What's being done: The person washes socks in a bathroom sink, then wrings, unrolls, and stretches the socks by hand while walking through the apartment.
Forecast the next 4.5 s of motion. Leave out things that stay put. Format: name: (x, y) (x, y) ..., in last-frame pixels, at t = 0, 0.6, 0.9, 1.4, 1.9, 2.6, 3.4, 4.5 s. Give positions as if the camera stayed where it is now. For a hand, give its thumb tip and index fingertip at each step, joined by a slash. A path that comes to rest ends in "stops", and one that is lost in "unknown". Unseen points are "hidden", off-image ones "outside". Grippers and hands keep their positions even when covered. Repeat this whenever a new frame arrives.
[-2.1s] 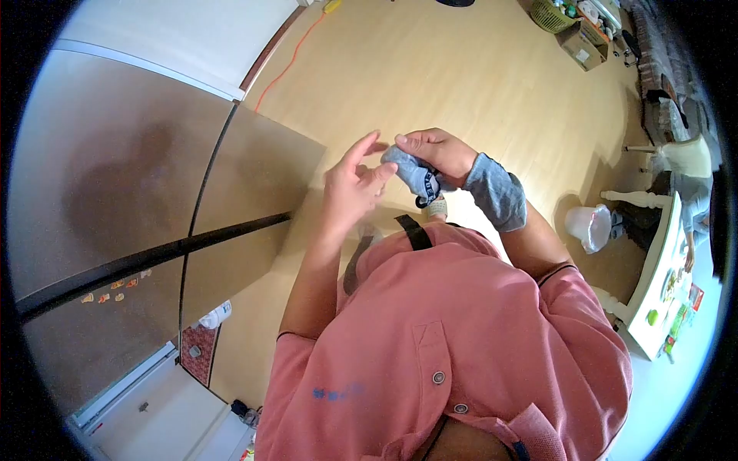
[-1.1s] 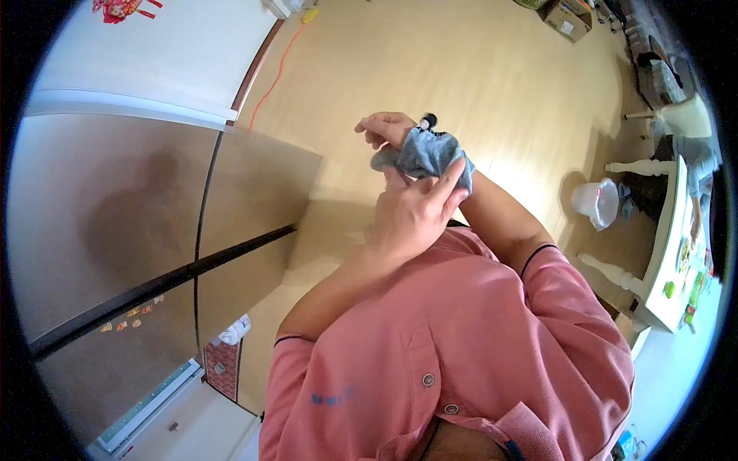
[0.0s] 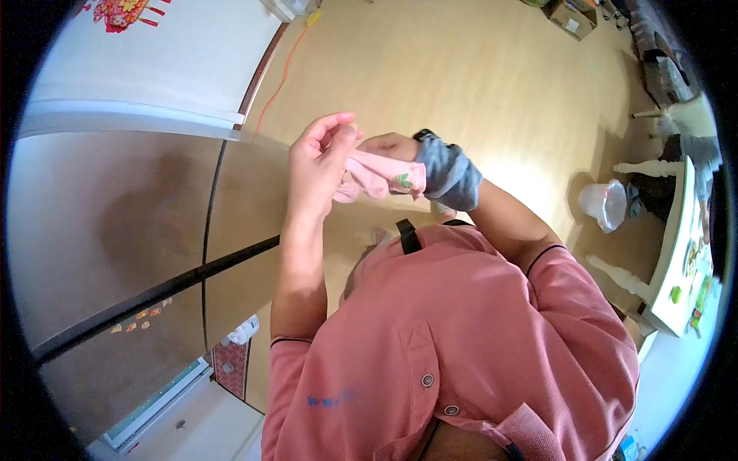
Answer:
gray sock with black cuff: (437, 168) (499, 153) (532, 141) (558, 90) outside outside outside outside
gray sock with black cuff: (465, 187) (527, 175) (560, 158) (586, 110) (581, 10) outside outside outside
pink sock with green leaf: (386, 175) (439, 138) (465, 119) (496, 60) outside outside outside outside
pink sock with green leaf: (349, 187) (444, 157) (492, 124) (511, 79) outside outside outside outside
left hand: (351, 126)/(351, 117) (409, 136)/(398, 126) (473, 125)/(470, 127) (495, 60)/(499, 63) outside outside outside outside
right hand: (362, 156)/(355, 167) (439, 117)/(428, 132) (485, 88)/(466, 109) (534, 46)/(515, 42) outside outside outside outside

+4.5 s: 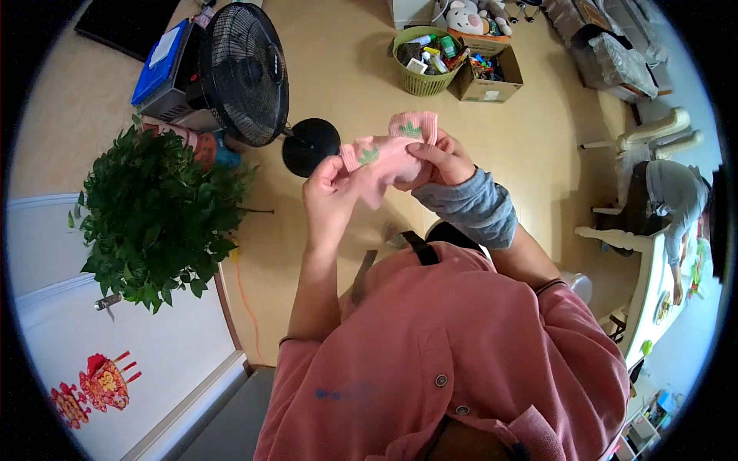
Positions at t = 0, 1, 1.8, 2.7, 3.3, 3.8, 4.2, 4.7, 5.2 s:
gray sock with black cuff: (458, 197) (486, 158) (510, 161) (520, 141) (516, 135) (495, 136) (487, 135) (484, 118) (448, 129)
gray sock with black cuff: (492, 220) (526, 170) (540, 173) (545, 157) (544, 155) (526, 157) (531, 160) (527, 160) (508, 170)
pink sock with green leaf: (376, 160) (446, 108) (464, 123) (443, 108) (465, 106) (440, 90) (441, 94) (442, 99) hidden
pink sock with green leaf: (414, 135) (425, 77) (441, 98) hidden hidden hidden hidden hidden hidden
left hand: (364, 168)/(362, 159) (417, 124)/(416, 111) (438, 106)/(436, 102) (445, 128)/(431, 113) (450, 110)/(452, 98) (459, 114)/(461, 99) (459, 112)/(458, 116) (501, 145)/(502, 128) (423, 104)/(434, 102)
right hand: (416, 147)/(401, 135) (461, 83)/(429, 83) (477, 93)/(439, 102) (463, 103)/(443, 104) (469, 85)/(448, 88) (451, 78)/(437, 80) (462, 112)/(435, 107) (464, 134)/(436, 117) (445, 109)/(428, 117)

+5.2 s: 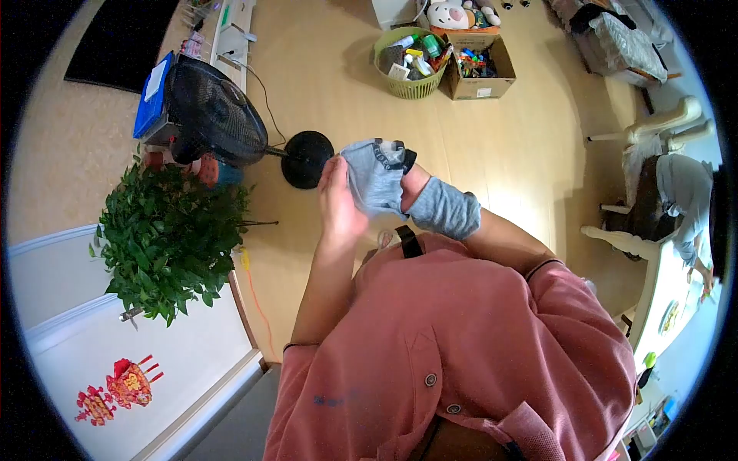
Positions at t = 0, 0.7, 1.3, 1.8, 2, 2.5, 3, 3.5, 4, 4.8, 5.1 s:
gray sock with black cuff: (374, 175) (360, 174) (361, 137) hidden hidden hidden hidden hidden hidden hidden hidden
gray sock with black cuff: (446, 209) (446, 205) (432, 172) (382, 181) (393, 170) (411, 138) (380, 79) outside outside outside outside
left hand: (340, 157)/(353, 151) (333, 165)/(330, 158) (456, 211)/(444, 195) (343, 153)/(371, 150) (376, 150)/(377, 147) (407, 144)/(395, 136) (356, 86)/(346, 79) outside outside outside outside
right hand: (373, 151)/(356, 163) (369, 144)/(350, 143) (370, 111)/(362, 111) (385, 156)/(370, 173) (396, 151)/(381, 167) (425, 108)/(397, 122) (392, 54)/(382, 58) outside outside outside outside

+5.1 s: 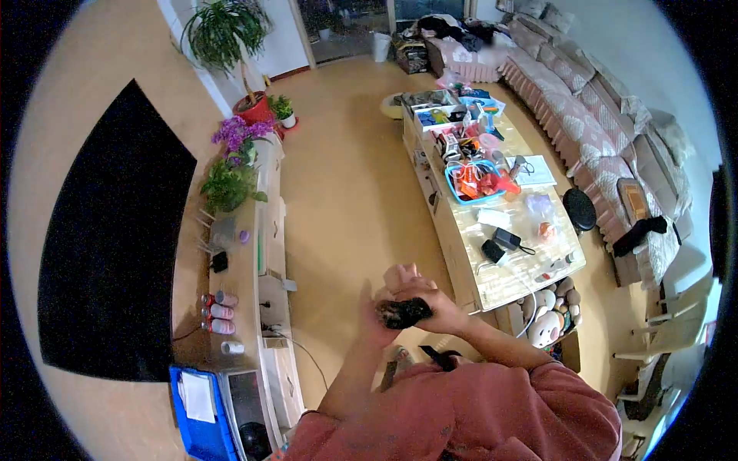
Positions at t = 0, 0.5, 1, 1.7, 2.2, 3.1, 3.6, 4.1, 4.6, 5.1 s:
gray sock with black cuff: (404, 312) (387, 223) hidden hidden hidden hidden hidden hidden hidden hidden
pink sock with green leaf: (402, 280) (380, 185) (369, 122) (360, 61) (344, 34) (369, 28) (365, 61) (360, 132) (398, 234) (483, 438)
left hand: (371, 281)/(407, 272) (388, 194)/(393, 194) (364, 113)/(366, 115) (352, 59)/(356, 60) (340, 34)/(343, 36) (365, 27)/(370, 28) (353, 62)/(357, 68) (357, 121)/(358, 127) (401, 223)/(401, 230) (482, 434)/(487, 444)
right hand: (408, 318)/(396, 297) (392, 226)/(374, 212) (380, 125)/(377, 127) (367, 56)/(365, 57) (348, 34)/(347, 36) (371, 27)/(370, 31) (360, 53)/(369, 61) (358, 124)/(362, 136) (353, 243)/(358, 244) (456, 449)/(456, 440)

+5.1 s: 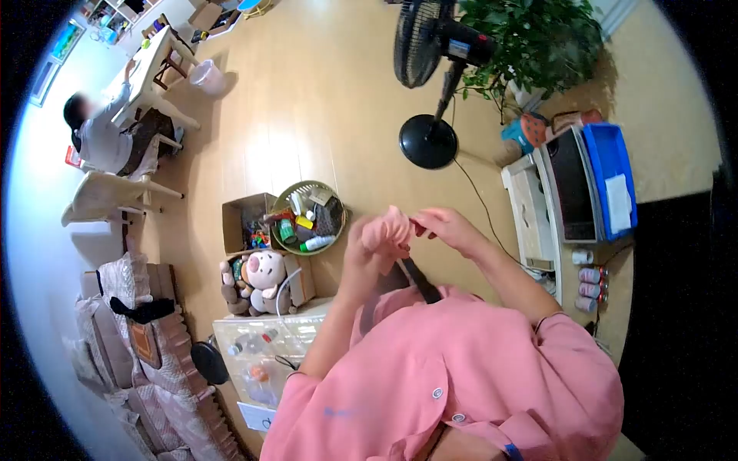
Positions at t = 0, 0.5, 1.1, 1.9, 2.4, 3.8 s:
pink sock with green leaf: (387, 233) (315, 12) outside outside outside outside
left hand: (390, 241)/(379, 218) (314, 28)/(316, 22) outside outside outside outside
right hand: (416, 214)/(411, 221) (316, 11)/(318, 9) outside outside outside outside

